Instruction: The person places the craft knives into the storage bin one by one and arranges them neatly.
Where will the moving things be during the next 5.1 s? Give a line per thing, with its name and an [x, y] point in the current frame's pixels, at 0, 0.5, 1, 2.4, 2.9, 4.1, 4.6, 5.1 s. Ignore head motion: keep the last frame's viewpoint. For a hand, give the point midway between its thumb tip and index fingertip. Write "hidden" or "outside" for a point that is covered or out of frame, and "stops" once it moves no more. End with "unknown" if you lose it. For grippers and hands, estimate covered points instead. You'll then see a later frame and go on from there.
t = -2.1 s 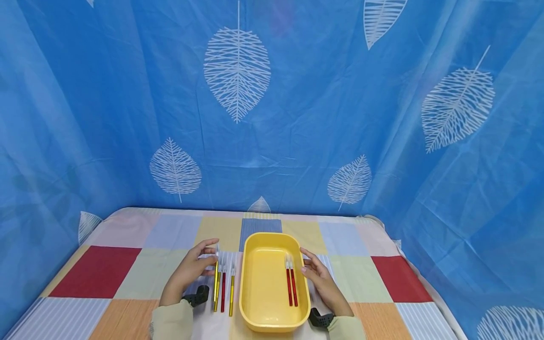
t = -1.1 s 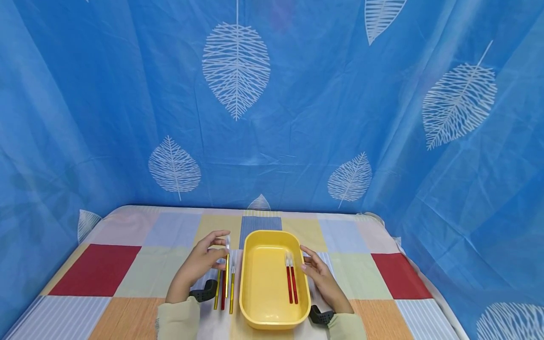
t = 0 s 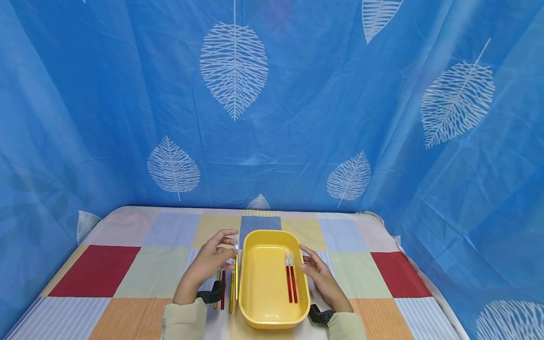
gold craft knife: [236, 267] [245, 269] [254, 272] [278, 274] [282, 273] [284, 277] stops
left hand: [239, 242] [248, 244] [258, 246] [280, 251] [284, 251] [285, 257] [285, 259] [289, 250]

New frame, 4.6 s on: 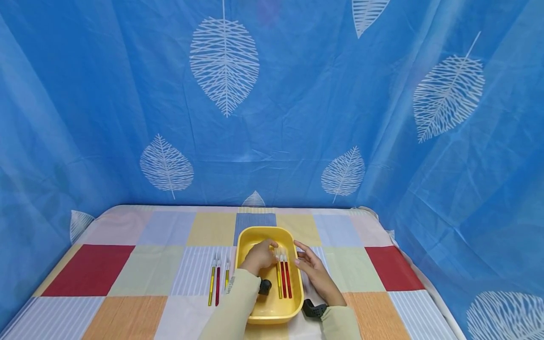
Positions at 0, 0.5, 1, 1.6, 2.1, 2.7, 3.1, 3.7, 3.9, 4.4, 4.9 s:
left hand: [279, 255] [283, 246] [291, 245] [273, 235] [255, 233] [238, 231] [226, 229] [218, 239] [216, 245] [214, 253] [216, 259]

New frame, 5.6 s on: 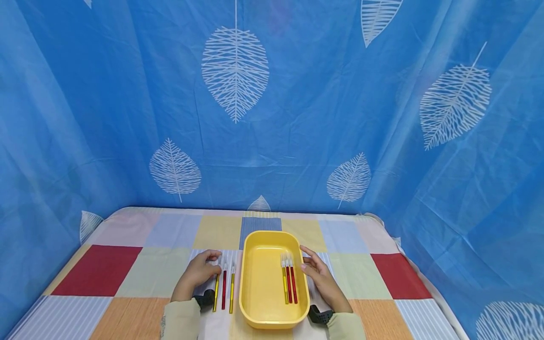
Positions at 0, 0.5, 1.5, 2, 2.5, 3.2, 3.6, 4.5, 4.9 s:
gold craft knife: [217, 284] [215, 281] [219, 268] [225, 262] [238, 260] [251, 262] [260, 265] [280, 266] [280, 273]
left hand: [221, 264] [218, 260] [219, 243] [225, 237] [239, 236] [253, 236] [262, 238] [284, 242] [284, 251]

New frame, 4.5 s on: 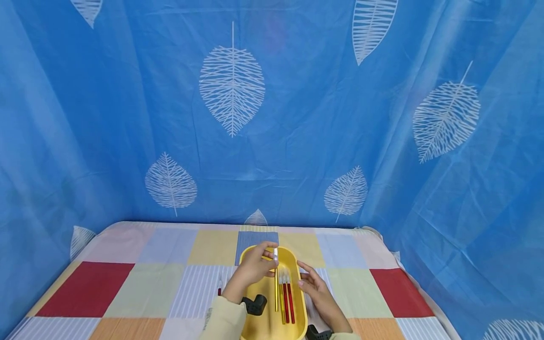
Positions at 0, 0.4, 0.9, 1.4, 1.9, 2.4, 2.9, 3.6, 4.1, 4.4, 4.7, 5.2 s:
gold craft knife: [276, 280] [277, 288] [278, 296] stops
left hand: [280, 256] [281, 265] [280, 275] [279, 279] [277, 277] [279, 268] [273, 260] [241, 254] [226, 255] [222, 260] [219, 264] [218, 274]

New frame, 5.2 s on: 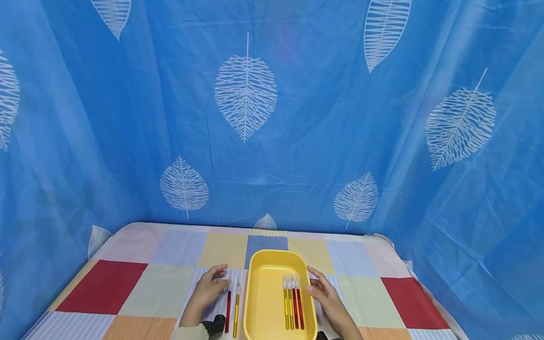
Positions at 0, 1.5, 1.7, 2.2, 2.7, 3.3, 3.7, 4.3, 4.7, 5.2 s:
red craft knife: [228, 306] [227, 301] [227, 301] [226, 301] [228, 298] [228, 288] [229, 284] [233, 283] [244, 285] [257, 289]
left hand: [229, 276] [229, 278] [229, 279] [228, 279] [229, 274] [229, 264] [231, 260] [236, 258] [247, 260] [261, 265]

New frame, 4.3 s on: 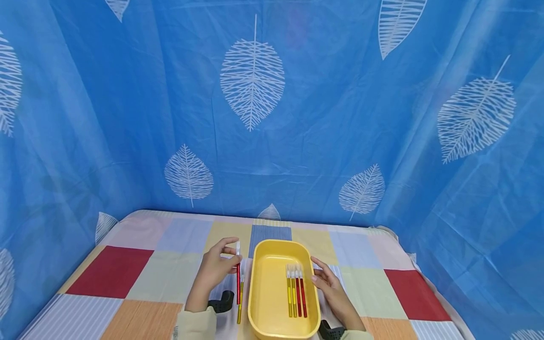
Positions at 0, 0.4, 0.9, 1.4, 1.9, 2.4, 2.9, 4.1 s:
red craft knife: [238, 274] [249, 276] [262, 280] [273, 283] [281, 284] [286, 279] [288, 281] [286, 290]
left hand: [241, 249] [252, 251] [266, 256] [279, 259] [286, 260] [290, 257] [291, 258] [288, 270]

